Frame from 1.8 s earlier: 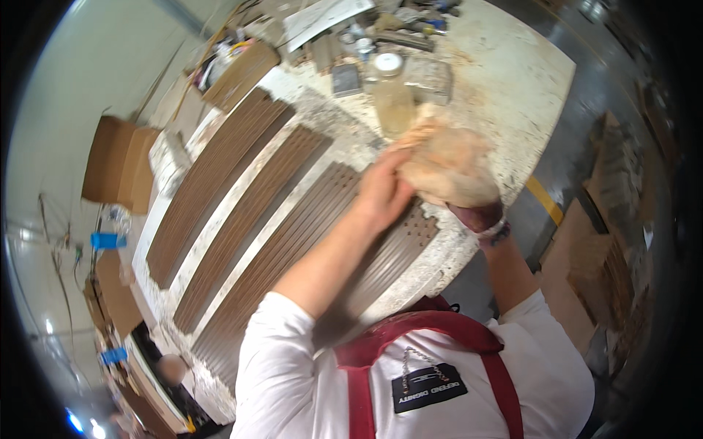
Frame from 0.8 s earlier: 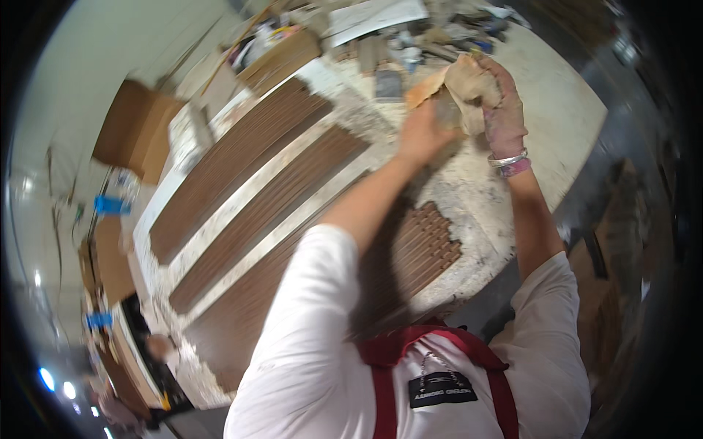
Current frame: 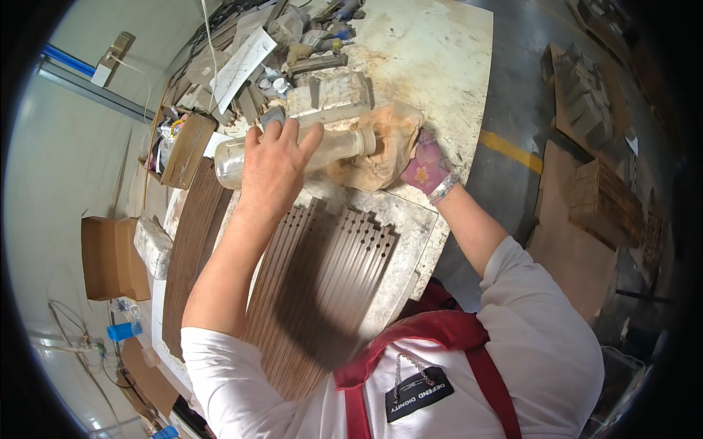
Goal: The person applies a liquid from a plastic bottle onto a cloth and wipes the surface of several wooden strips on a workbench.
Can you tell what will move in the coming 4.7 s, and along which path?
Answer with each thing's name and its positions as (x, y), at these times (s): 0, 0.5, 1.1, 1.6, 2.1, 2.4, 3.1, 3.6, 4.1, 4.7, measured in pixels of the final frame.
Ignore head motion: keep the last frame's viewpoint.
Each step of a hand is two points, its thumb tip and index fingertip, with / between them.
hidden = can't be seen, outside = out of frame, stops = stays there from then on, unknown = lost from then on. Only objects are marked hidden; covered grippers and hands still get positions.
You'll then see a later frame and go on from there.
stained beige cloth: (384, 148) (384, 152) (385, 148) (393, 164) (327, 184) (215, 302) (255, 199) (242, 246) (244, 242) (233, 273)
clear plastic bottle with white cap: (302, 154) (294, 152) (312, 109) (312, 118) stops
left hand: (285, 156)/(310, 125) (282, 154)/(308, 130) (328, 126)/(303, 104) (347, 170)/(348, 164) (229, 318)/(200, 301) (238, 347)/(206, 332) (236, 349)/(205, 333) (237, 348)/(206, 335) (237, 350)/(207, 338) (234, 367)/(201, 355)
right hand: (411, 123)/(385, 117) (411, 128)/(389, 121) (424, 133)/(396, 123) (419, 147)/(402, 140) (335, 168)/(317, 162) (221, 304)/(223, 298) (248, 205)/(251, 200) (237, 242)/(241, 238) (239, 224)/(238, 217) (225, 266)/(226, 257)

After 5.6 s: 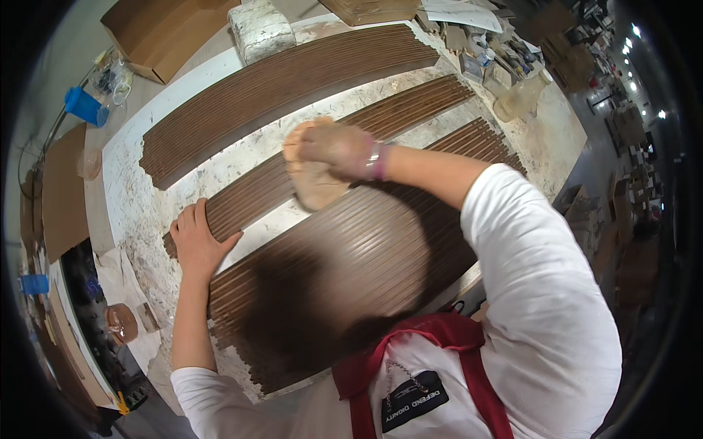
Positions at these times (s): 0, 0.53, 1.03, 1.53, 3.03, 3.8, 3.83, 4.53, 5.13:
stained beige cloth: (313, 165) (363, 137) (299, 166) (242, 201) (379, 100) (359, 122) (370, 116) (301, 145) (354, 118)
left hand: (233, 236)/(201, 199) (234, 237)/(201, 200) (232, 236)/(202, 199) (230, 235)/(204, 193) (290, 203)/(257, 156) (293, 202)/(264, 161) (291, 202)/(263, 161) (284, 199)/(256, 156) (284, 201)/(262, 159)
right hand: (319, 157)/(310, 157) (363, 127)/(356, 131) (305, 147)/(303, 150) (248, 184)/(247, 183) (357, 117)/(365, 104) (345, 123)/(344, 122) (348, 121)/(347, 120) (292, 135)/(296, 136) (339, 126)/(336, 119)

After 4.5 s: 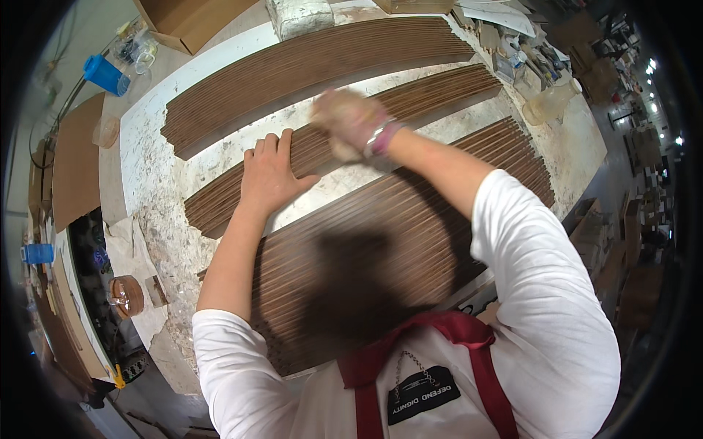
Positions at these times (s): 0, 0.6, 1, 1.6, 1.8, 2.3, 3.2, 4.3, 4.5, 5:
stained beige cloth: (335, 124) (392, 103) (463, 98) (457, 97) (342, 105) (267, 167) (207, 225) (239, 207) (255, 201) (216, 221)
left hand: (313, 178)/(288, 131) (313, 179)/(294, 135) (297, 191)/(281, 145) (356, 175)/(340, 119) (395, 148)/(378, 110) (390, 132)/(379, 113) (388, 142)/(374, 113) (385, 136)/(370, 110) stops
right hand: (327, 113)/(331, 114) (376, 109)/(373, 102) (438, 95)/(438, 93) (443, 82)/(441, 69) (351, 110)/(333, 92) (256, 182)/(245, 178) (226, 231)/(219, 236) (244, 210)/(221, 202) (259, 200)/(222, 203) (208, 223)/(196, 210)

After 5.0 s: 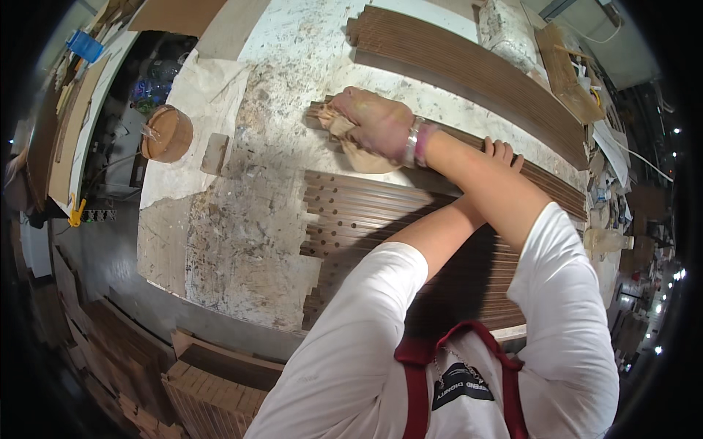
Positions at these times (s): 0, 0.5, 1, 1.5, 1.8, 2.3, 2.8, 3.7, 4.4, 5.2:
stained beige cloth: (354, 139) (445, 152) (369, 157) (474, 101) (545, 183) (523, 193) (501, 190) (389, 172) (508, 175) (524, 207)
long brown wooden strip: hidden hidden hidden hidden hidden (461, 167) (455, 173) (472, 191) (453, 186) (453, 186)
left hand: (516, 185)/(518, 155) (499, 176)/(500, 147) (499, 179)/(501, 149) (489, 181)/(500, 149) (436, 126)/(435, 88) (335, 146)/(329, 118) (336, 163)/(328, 147) (333, 164)/(331, 150) (329, 138)/(323, 121) (339, 130)/(325, 116)
right hand: (346, 135)/(339, 114) (443, 150)/(429, 144) (350, 157)/(334, 151) (477, 77)/(473, 55) (553, 178)/(556, 162) (523, 201)/(524, 178) (504, 198)/(499, 173) (387, 161)/(381, 157) (505, 184)/(510, 164) (527, 210)/(536, 187)

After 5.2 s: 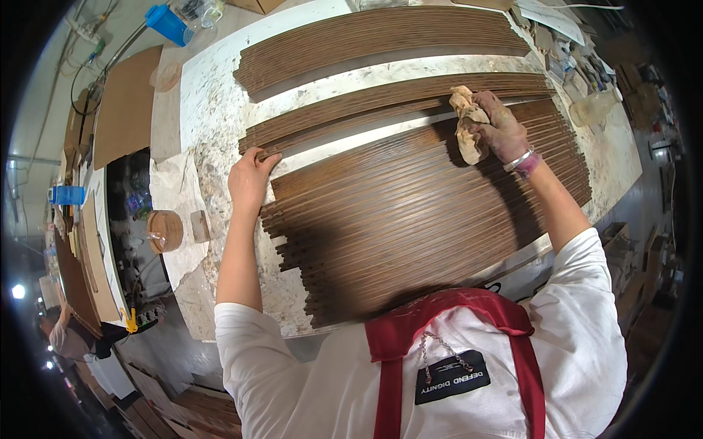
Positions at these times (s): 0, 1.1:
long brown wooden strip: (390, 114) (412, 149)
left hand: (273, 159)/(259, 154) (306, 180)/(299, 166)

